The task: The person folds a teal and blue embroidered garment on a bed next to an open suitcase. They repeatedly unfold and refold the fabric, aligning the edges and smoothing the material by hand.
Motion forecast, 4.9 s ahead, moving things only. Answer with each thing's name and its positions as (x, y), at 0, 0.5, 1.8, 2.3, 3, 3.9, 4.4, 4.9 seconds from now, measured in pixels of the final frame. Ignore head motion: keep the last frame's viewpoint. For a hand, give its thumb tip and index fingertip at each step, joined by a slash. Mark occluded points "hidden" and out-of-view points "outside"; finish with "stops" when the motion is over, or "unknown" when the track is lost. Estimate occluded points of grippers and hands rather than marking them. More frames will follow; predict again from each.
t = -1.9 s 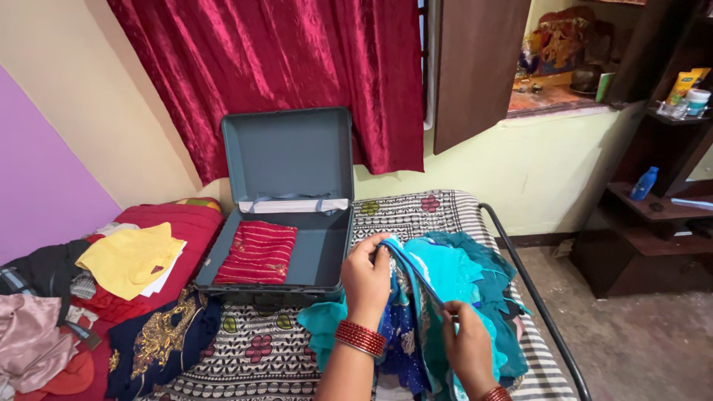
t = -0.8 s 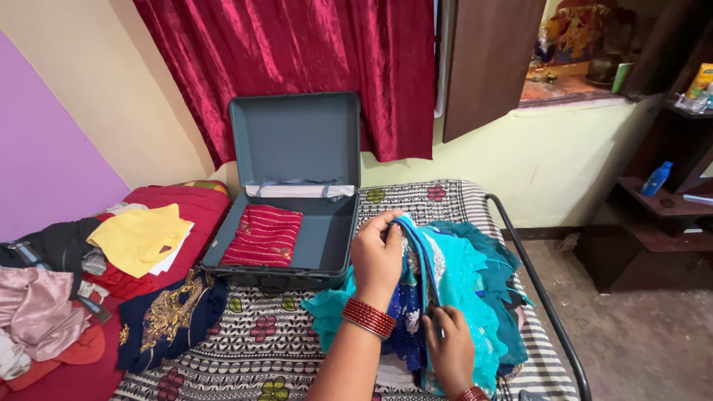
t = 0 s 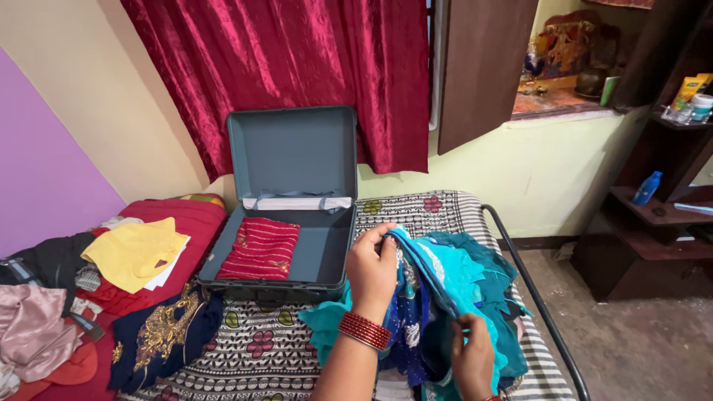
teal and blue embroidered garment: (432, 306) (430, 305) (408, 323) (410, 279) (289, 40) (380, 105) (419, 170) (425, 265)
left hand: (392, 237)/(393, 226) (394, 239)/(397, 227) (338, 245)/(338, 235) (317, 247)/(316, 236) outside (229, 12)/outside (295, 100)/(303, 88) (381, 232)/(376, 213)
right hand: (456, 325)/(462, 321) (438, 334)/(434, 319) (465, 321)/(464, 306) (489, 217)/(476, 207) outside outside (538, 82)/(523, 83) (460, 221)/(455, 218)

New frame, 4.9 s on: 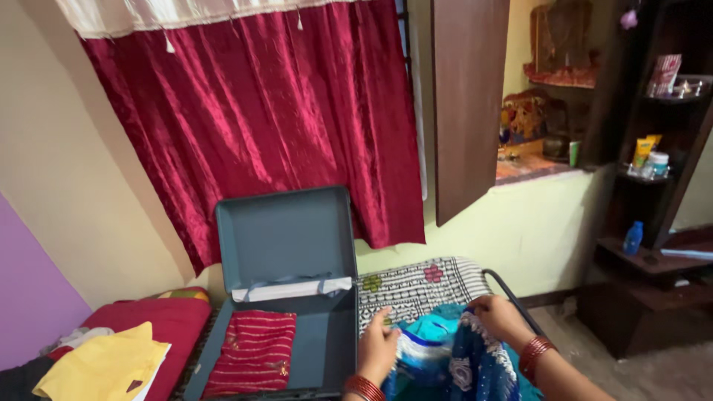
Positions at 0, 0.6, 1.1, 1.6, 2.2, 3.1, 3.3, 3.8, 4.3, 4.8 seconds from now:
teal and blue embroidered garment: (451, 365) outside outside outside outside outside outside outside outside (451, 395)
left hand: (399, 333)/(390, 311) (453, 370)/(451, 348) (451, 362)/(453, 353) (442, 357)/(444, 344) (428, 357)/(428, 343) (430, 355)/(432, 341) (422, 352)/(422, 338) (383, 342)/(383, 330) (392, 324)/(391, 310) (408, 292)/(407, 274)
right hand: (477, 309)/(471, 305) (454, 362)/(447, 355) (477, 372)/(476, 363) outside outside outside outside outside outside outside

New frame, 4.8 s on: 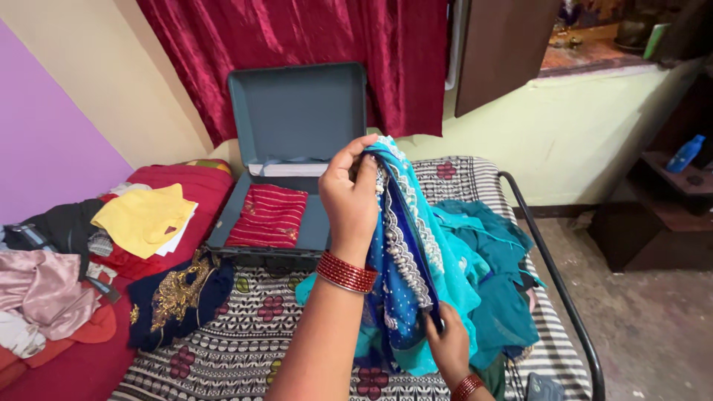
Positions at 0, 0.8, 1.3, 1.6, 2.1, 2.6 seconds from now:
teal and blue embroidered garment: (410, 256) (393, 269) (376, 277) (382, 295) (417, 273) (413, 303)
left hand: (372, 156)/(374, 138) (290, 176)/(289, 162) (263, 201)/(260, 192) (292, 219)/(291, 210) (310, 198)/(310, 187) (330, 277)/(331, 268)
right hand: (426, 313)/(436, 303) (505, 267)/(494, 255) (505, 280)/(498, 266) (457, 377)/(451, 373) (567, 220)/(565, 210) (498, 366)/(497, 359)

